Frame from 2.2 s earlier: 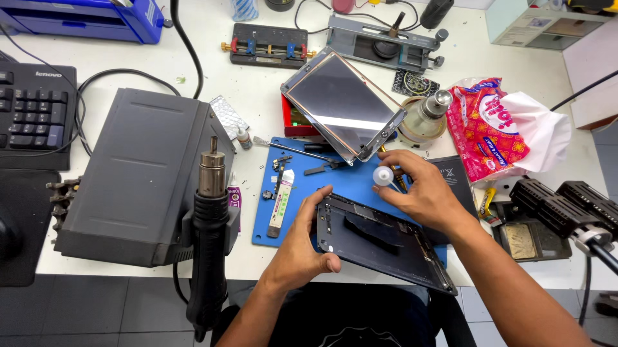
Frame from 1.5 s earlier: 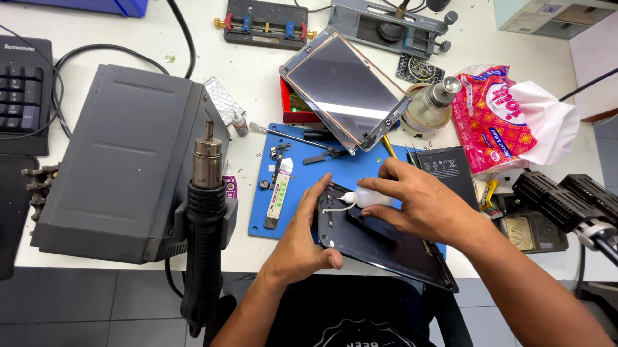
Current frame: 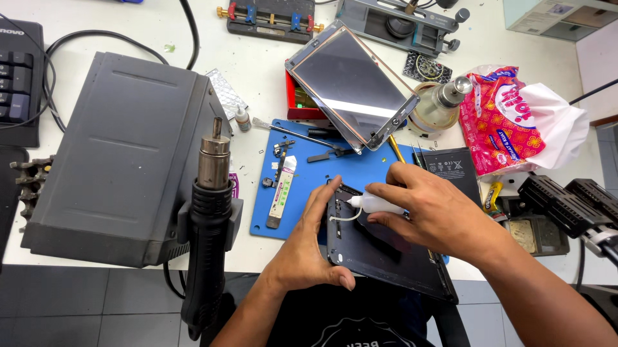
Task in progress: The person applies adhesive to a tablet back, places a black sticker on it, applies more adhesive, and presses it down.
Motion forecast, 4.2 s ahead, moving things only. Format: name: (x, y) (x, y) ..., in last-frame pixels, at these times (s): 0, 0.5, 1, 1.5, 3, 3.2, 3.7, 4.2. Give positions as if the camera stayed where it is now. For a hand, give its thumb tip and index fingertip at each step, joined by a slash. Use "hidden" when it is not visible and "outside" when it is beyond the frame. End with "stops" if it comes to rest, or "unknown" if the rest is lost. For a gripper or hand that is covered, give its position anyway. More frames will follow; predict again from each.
dark tablet back housing: (388, 245) (388, 244) (387, 243) (383, 244) (371, 241) (370, 241) stops
small translucent squeeze bottle: (377, 204) (384, 206) (395, 172) (388, 162) stops
black card-like sticker with club symbols: (380, 234) (380, 234) (380, 234) (380, 234) (343, 222) (340, 222) (338, 219) (335, 221)
left hand: (351, 284)/(340, 176) (351, 283)/(341, 177) (342, 282)/(334, 180) (331, 287)/(332, 179) (345, 297)/(340, 189) (345, 297)/(338, 187) (348, 293)/(338, 187) (345, 285)/(333, 187)
right hand: (371, 220)/(368, 196) (380, 222)/(375, 196) (390, 184)/(391, 164) (392, 187)/(411, 140) (350, 218)/(350, 218) (350, 218)/(349, 216) (347, 214)/(344, 212) (351, 219)/(340, 213)

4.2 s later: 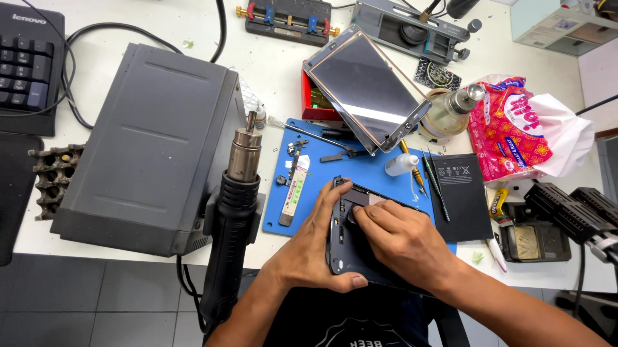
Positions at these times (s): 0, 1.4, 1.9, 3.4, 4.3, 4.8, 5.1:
dark tablet back housing: (383, 237) (383, 234) (388, 231) (396, 228) (391, 225) stops
left hand: (361, 282)/(350, 185) (364, 280)/(339, 182) (362, 273)/(345, 177) (361, 276)/(340, 192) stops
right hand: (367, 217)/(356, 211) (354, 211)/(353, 210) (372, 212)/(360, 208) (371, 213)/(359, 211) (374, 214)/(361, 210) (364, 217)/(355, 209) (357, 218)/(352, 211)

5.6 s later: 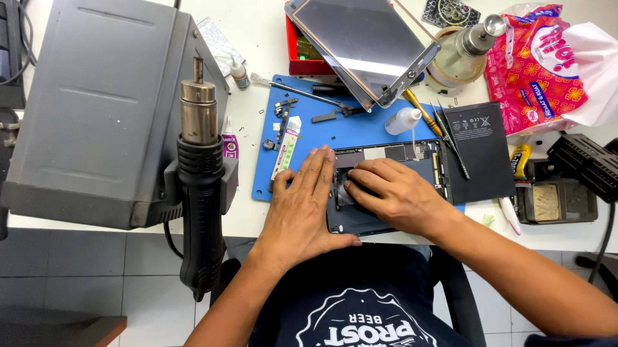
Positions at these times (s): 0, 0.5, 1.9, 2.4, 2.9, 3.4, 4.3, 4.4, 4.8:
black card-like sticker with club symbols: (351, 189) (352, 188) (384, 177) (370, 182) (360, 183) (365, 178) stops
left hand: (359, 244)/(331, 153) (359, 244)/(332, 154) (365, 243)/(343, 155) (364, 243)/(338, 153) (363, 244)/(339, 153) (364, 243)/(340, 154) (361, 241)/(334, 150) (362, 241)/(335, 150) (363, 243)/(338, 153)
right hand: (357, 189)/(350, 185) (366, 193)/(355, 188) (371, 185)/(387, 159) (357, 180)/(368, 176) (348, 178)/(353, 188) (349, 168)/(352, 180) stops

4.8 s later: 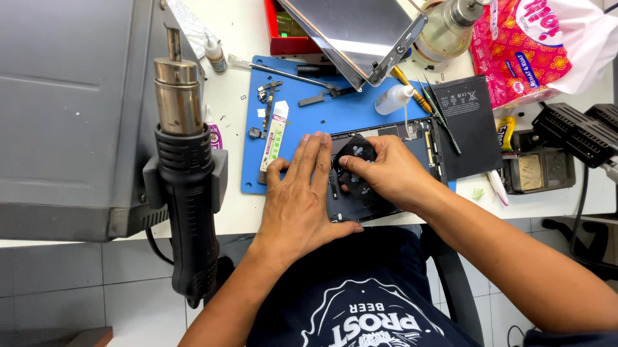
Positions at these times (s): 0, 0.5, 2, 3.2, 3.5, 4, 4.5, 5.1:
black card-like sticker with club symbols: (356, 165) (356, 167) (381, 162) (356, 169) (355, 169) (355, 172) (355, 169) (355, 165)
left hand: (359, 230)/(329, 140) (359, 229)/(324, 138) (358, 165)/(353, 176) (329, 193)/(324, 154) stops
right hand: (338, 158)/(344, 169) (344, 162)/(348, 174) (374, 159)/(372, 167) (343, 169)/(347, 158) (339, 167)/(344, 160) (332, 161)/(335, 164) (346, 174)/(346, 156) (344, 184)/(335, 173)

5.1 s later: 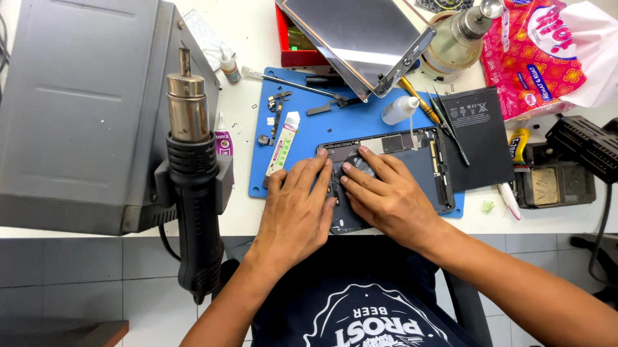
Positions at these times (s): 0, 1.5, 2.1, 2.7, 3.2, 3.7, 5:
small translucent squeeze bottle: (399, 110) (377, 174) (371, 174) (384, 162) (396, 105) stops
black card-like sticker with club symbols: (359, 173) (367, 186) (367, 186) (367, 186) (367, 186) (363, 185) (360, 174)
left hand: (333, 200)/(331, 163) (353, 246)/(329, 162) (354, 244)/(328, 160) (351, 243)/(328, 159) (355, 245)/(326, 158) (354, 239)/(327, 159) (352, 234)/(327, 159)
right hand: (347, 191)/(339, 180) (370, 184)/(369, 163) (358, 186)/(363, 165) (372, 172)/(371, 148) (388, 113)/(402, 93) (359, 217)/(352, 179) (346, 191)/(344, 178)

